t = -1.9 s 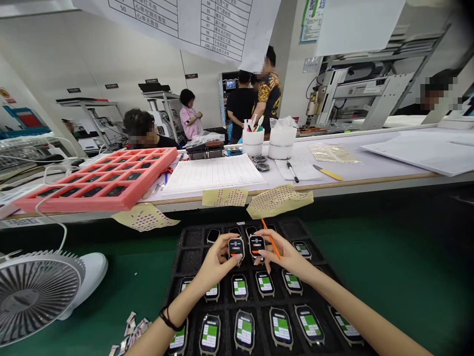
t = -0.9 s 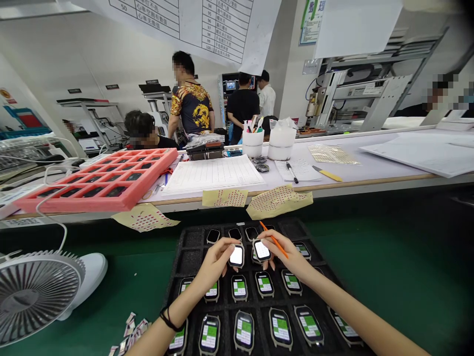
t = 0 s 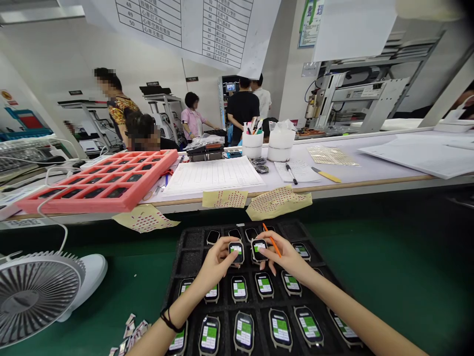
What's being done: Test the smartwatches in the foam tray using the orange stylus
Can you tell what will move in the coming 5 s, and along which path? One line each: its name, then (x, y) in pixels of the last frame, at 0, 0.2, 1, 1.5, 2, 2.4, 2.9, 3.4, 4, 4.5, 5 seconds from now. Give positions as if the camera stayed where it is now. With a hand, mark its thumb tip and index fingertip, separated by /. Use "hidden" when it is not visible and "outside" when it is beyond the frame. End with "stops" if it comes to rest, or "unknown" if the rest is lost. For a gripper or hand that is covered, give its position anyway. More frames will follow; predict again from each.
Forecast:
silver smartwatch: (236, 252) (236, 254) (233, 254) (237, 250) (231, 255) (236, 248) (237, 247) (233, 253) (237, 247) (235, 251) (246, 258)
left hand: (239, 249)/(239, 242) (236, 245)/(239, 244) (235, 244)/(237, 244) (243, 255)/(239, 240) (238, 245)/(236, 247) (240, 250)/(238, 236) (240, 250)/(237, 235) (241, 251)/(238, 244) (241, 252)/(237, 234) (244, 260)/(239, 240) (248, 268)/(251, 247)

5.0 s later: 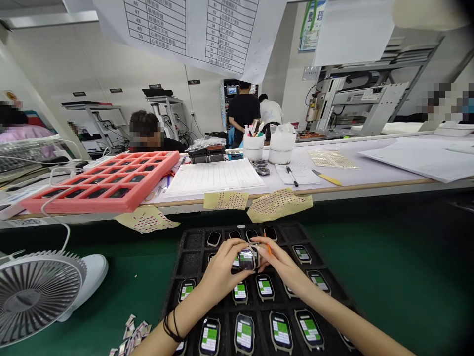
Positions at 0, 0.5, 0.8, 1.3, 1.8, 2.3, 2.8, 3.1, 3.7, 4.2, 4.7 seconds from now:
orange stylus: (268, 249) (261, 255) (266, 264) (267, 264) (270, 247) (299, 266) (299, 270) (295, 269) (298, 251) (270, 253) (273, 251)
silver smartwatch: (256, 256) (252, 262) (254, 267) (256, 270) (252, 265) (248, 263) (250, 264) (251, 265) (248, 258) (255, 258) (258, 256)
silver smartwatch: (247, 259) (241, 264) (242, 269) (246, 272) (242, 267) (239, 265) (241, 266) (241, 266) (239, 259) (243, 264) (237, 263)
left hand: (249, 269)/(251, 248) (249, 274)/(252, 253) (261, 282)/(254, 256) (263, 288)/(257, 258) (260, 284)/(251, 253) (258, 280)/(249, 250) (259, 280)/(250, 251) (259, 281)/(250, 252) (253, 271)/(247, 247) (255, 276)/(253, 248) (250, 270)/(246, 243)
right hand: (258, 248)/(250, 243) (249, 266)/(242, 246) (254, 271)/(242, 256) (251, 275)/(244, 258) (262, 252)/(251, 241) (296, 260)/(275, 273) (294, 261)/(272, 274) (291, 263)/(268, 271) (288, 247)/(275, 262) (255, 260)/(272, 261) (259, 256)/(275, 259)

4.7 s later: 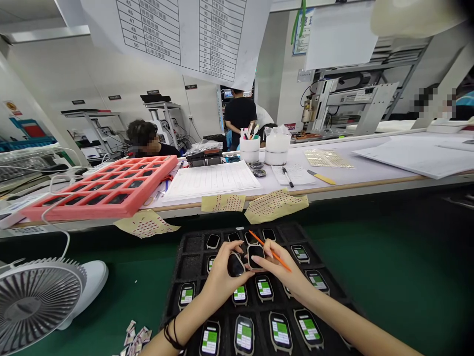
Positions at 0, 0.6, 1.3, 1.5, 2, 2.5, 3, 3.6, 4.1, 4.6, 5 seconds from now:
orange stylus: (270, 251) (304, 228) (282, 253) (260, 265) (238, 251) (251, 243) (264, 248) stops
silver smartwatch: (256, 256) (294, 232) stops
silver smartwatch: (236, 264) (192, 263) (189, 267) stops
silver smartwatch: (211, 263) (211, 263) (211, 263) (211, 263) (212, 262) (213, 262) (235, 253) stops
silver smartwatch: hidden (232, 263) (232, 263) (232, 263) (232, 263) (240, 257) (253, 257) stops
left hand: (249, 271)/(244, 245) (200, 262)/(206, 251) (195, 265)/(195, 262) (196, 265)/(199, 259) (218, 258)/(216, 258) (218, 272)/(221, 252) (236, 246)/(238, 240) (241, 256)/(240, 247) (237, 253)/(240, 247) (234, 250)/(238, 243) (242, 261)/(237, 244)
right hand: (256, 257)/(272, 259) (290, 226)/(303, 234) (273, 254)/(282, 267) (250, 263)/(254, 278) (231, 253)/(225, 251) (236, 241)/(232, 244) (254, 261)/(247, 245) (255, 256)/(249, 245) (255, 256)/(250, 245) (258, 252)/(252, 244) (257, 256)/(250, 244)

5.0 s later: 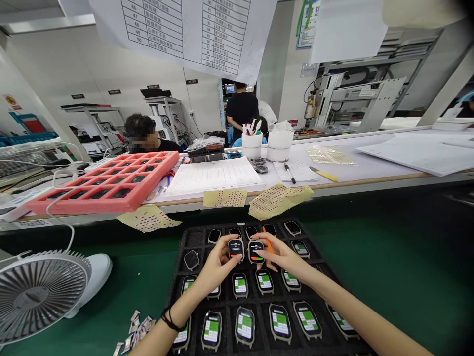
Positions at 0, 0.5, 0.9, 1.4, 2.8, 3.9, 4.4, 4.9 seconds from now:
silver smartwatch: (256, 251) (256, 251) (259, 253) (256, 250) (263, 256) (262, 254) (260, 251) (267, 253)
left hand: (243, 255)/(239, 239) (239, 248)/(239, 238) (234, 244)/(239, 244) (241, 254)/(238, 235) (238, 247)/(237, 249) (241, 252)/(239, 250) (243, 256)/(239, 242) (243, 262)/(237, 238)

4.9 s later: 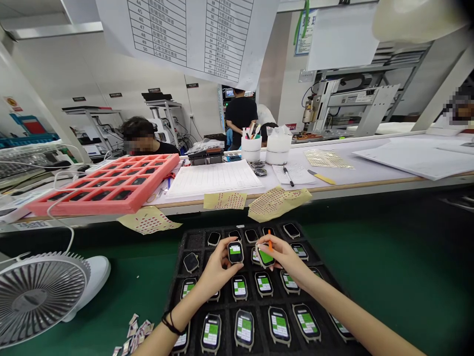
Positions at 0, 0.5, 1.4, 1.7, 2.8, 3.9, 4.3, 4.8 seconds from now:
orange stylus: (270, 243) (260, 256) (260, 261) (260, 262) (292, 255) (287, 260) (293, 249) (268, 250)
silver smartwatch: (235, 252) (244, 269) (245, 270) (246, 272) (239, 262) (237, 260) (238, 258) (247, 266)
silver smartwatch: (266, 255) (254, 262) (253, 266) (254, 266) (247, 260) (246, 258) (247, 256) (257, 258)
left hand: (243, 264)/(237, 241) (244, 273)/(254, 254) (251, 276)/(253, 254) (253, 279)/(256, 256) (247, 273)/(244, 245) (245, 270)/(243, 244) (247, 268)/(244, 245) (257, 281)/(254, 250)
right hand: (258, 244)/(257, 247) (250, 259)/(243, 246) (253, 274)/(243, 257) (251, 275)/(242, 258) (291, 250)/(272, 259) (285, 255)/(264, 261) (285, 247)/(272, 257) (257, 259)/(272, 260)

